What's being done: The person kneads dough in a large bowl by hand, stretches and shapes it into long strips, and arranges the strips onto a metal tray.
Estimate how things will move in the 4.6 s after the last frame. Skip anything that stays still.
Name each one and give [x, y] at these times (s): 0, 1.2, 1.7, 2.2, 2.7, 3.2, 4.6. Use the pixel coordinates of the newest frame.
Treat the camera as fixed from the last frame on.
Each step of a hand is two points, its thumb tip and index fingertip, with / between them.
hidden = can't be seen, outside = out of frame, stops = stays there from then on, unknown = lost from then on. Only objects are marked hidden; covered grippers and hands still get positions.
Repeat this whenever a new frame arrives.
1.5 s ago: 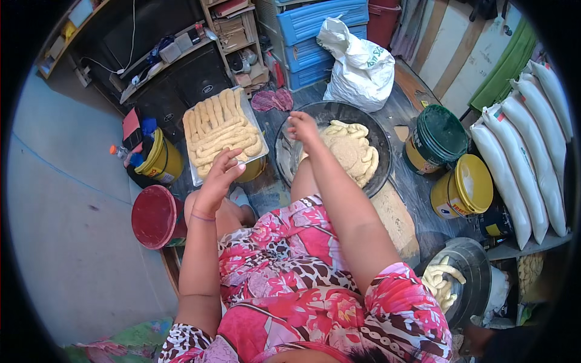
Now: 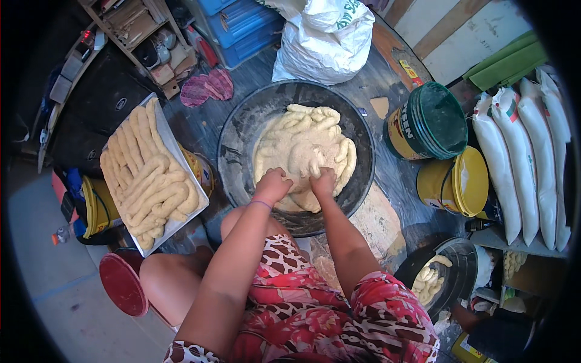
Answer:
long dough strip: [314, 165] [300, 150] [284, 151] [301, 158] [302, 157] [300, 161] [386, 175]
left hand: [290, 180]/[283, 174] [282, 166]/[266, 148] [272, 158]/[256, 145] [270, 158]/[257, 145] [263, 155]/[251, 146] [268, 154]/[256, 145] [355, 209]/[347, 183]
right hand: [311, 176]/[321, 167] [314, 157]/[332, 142] [293, 159]/[299, 137] [290, 198]/[279, 186] [288, 199]/[285, 194] [308, 188]/[321, 173] [428, 205]/[403, 140]

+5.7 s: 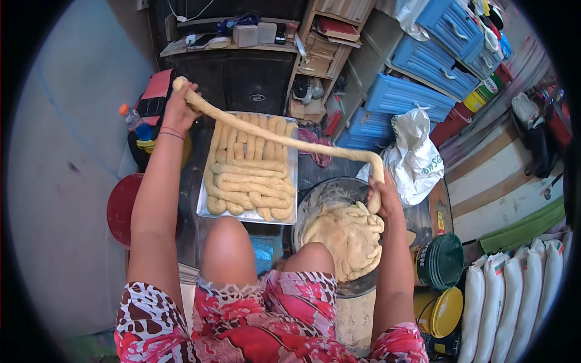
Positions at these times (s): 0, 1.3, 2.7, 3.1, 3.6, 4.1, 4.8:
long dough strip: [281, 140] [270, 135] [254, 150] stops
left hand: [187, 79]/[190, 80] [260, 63]/[269, 55] [223, 178]/[223, 169] [184, 358]/[191, 355] outside [197, 351]/[195, 345] [201, 296]/[209, 291]
right hand: [371, 180]/[375, 164] [278, 123]/[277, 116] [285, 208]/[286, 202] [309, 341]/[303, 339] outside/[315, 362] outside outside

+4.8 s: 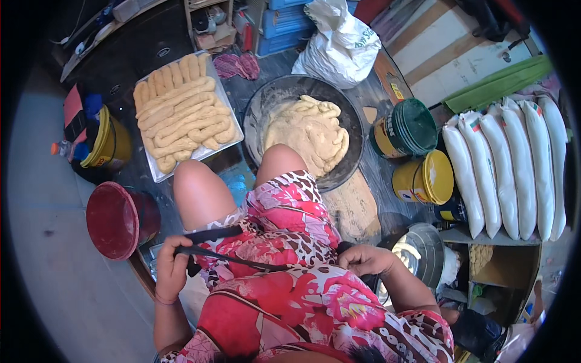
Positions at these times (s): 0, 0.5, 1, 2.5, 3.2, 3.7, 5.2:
black strap: [250, 262] [309, 220] [312, 231] [287, 225] [303, 221] [306, 220] [295, 197]
left hand: [185, 251]/[189, 242] [187, 287]/[184, 277] [221, 297]/[220, 293] [211, 268]/[214, 263] [226, 194]/[227, 192] [227, 192]/[228, 191] [224, 339]/[226, 333]
right hand: [348, 274]/[345, 274] [373, 247]/[365, 250] [391, 244]/[384, 247] [378, 275]/[370, 280] [380, 261]/[372, 266] [381, 249]/[370, 252] [295, 195]/[294, 214]

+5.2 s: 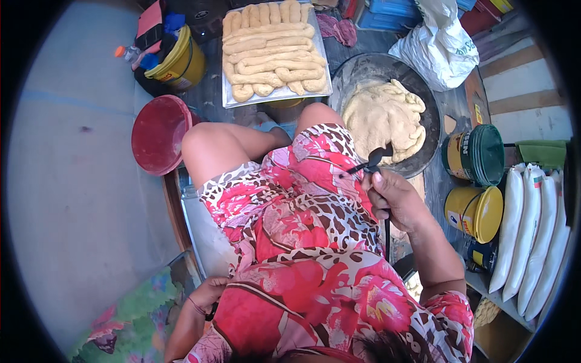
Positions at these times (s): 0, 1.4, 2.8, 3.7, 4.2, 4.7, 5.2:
black strap: [377, 172] [351, 174] [255, 217] [250, 214] [269, 200] [334, 242] hidden
left hand: [228, 288]/[233, 283] [230, 249]/[236, 238] [241, 222]/[240, 212] [244, 229]/[241, 212] [278, 239]/[271, 221] [285, 247]/[298, 234] [350, 130]/[350, 125]
right hand: [378, 170]/[368, 189] [376, 173]/[369, 192] [260, 220]/[275, 229] [252, 230]/[272, 237] [266, 204]/[265, 215] [433, 187]/[426, 193] [429, 147]/[427, 147]

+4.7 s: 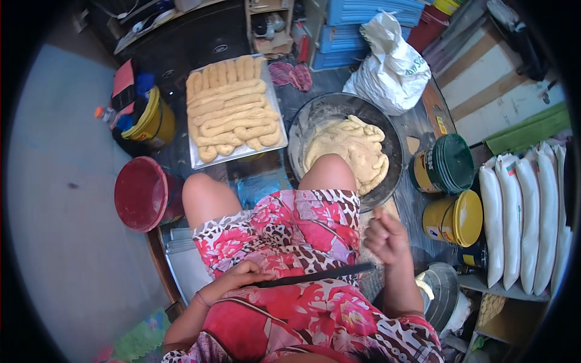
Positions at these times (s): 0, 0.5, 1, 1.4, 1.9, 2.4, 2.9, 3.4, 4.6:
long dough strip: hidden [384, 170] [372, 184] [374, 183] [377, 179] [324, 155] [328, 164] [350, 163] [347, 162]
left hand: [260, 287]/[270, 274] [304, 175]/[306, 170] [320, 169]/[320, 167] [318, 174]/[318, 172] [323, 175]/[321, 173] [320, 162]/[306, 147] [317, 171]/[315, 154] [323, 168]/[324, 163] [337, 172]/[337, 161]
right hand: [386, 210]/[380, 217] [392, 173]/[390, 172] [380, 167]/[382, 157] [381, 173]/[385, 167] [380, 164]/[382, 160] [333, 182]/[336, 169] [342, 177]/[347, 162] [371, 163]/[374, 157] [354, 164]/[355, 158]

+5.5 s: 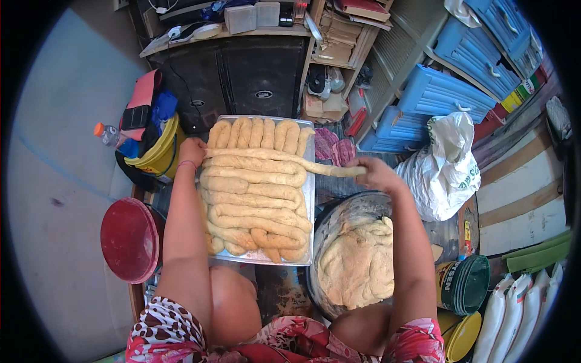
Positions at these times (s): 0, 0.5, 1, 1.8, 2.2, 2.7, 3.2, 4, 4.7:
long dough strip: [283, 157] [276, 151] [266, 145] stops
long dough strip: hidden [398, 230] [408, 239] [409, 245] [424, 240] [385, 237] [410, 255] [363, 254] [355, 282]
left hand: [206, 147]/[205, 144] [268, 148]/[265, 135] [348, 197]/[357, 180] [366, 264]/[364, 257] [369, 260]/[368, 249] [382, 240]/[382, 237] [367, 245]/[364, 249] [329, 274]/[338, 255] [329, 287]/[339, 280]
right hand: [358, 175]/[351, 164] [284, 155]/[287, 135] [393, 249]/[400, 235] [377, 256]/[381, 246] [425, 241]/[422, 241] [370, 258]/[378, 242] [420, 265]/[423, 254] [359, 262]/[373, 246] [357, 290]/[375, 278]

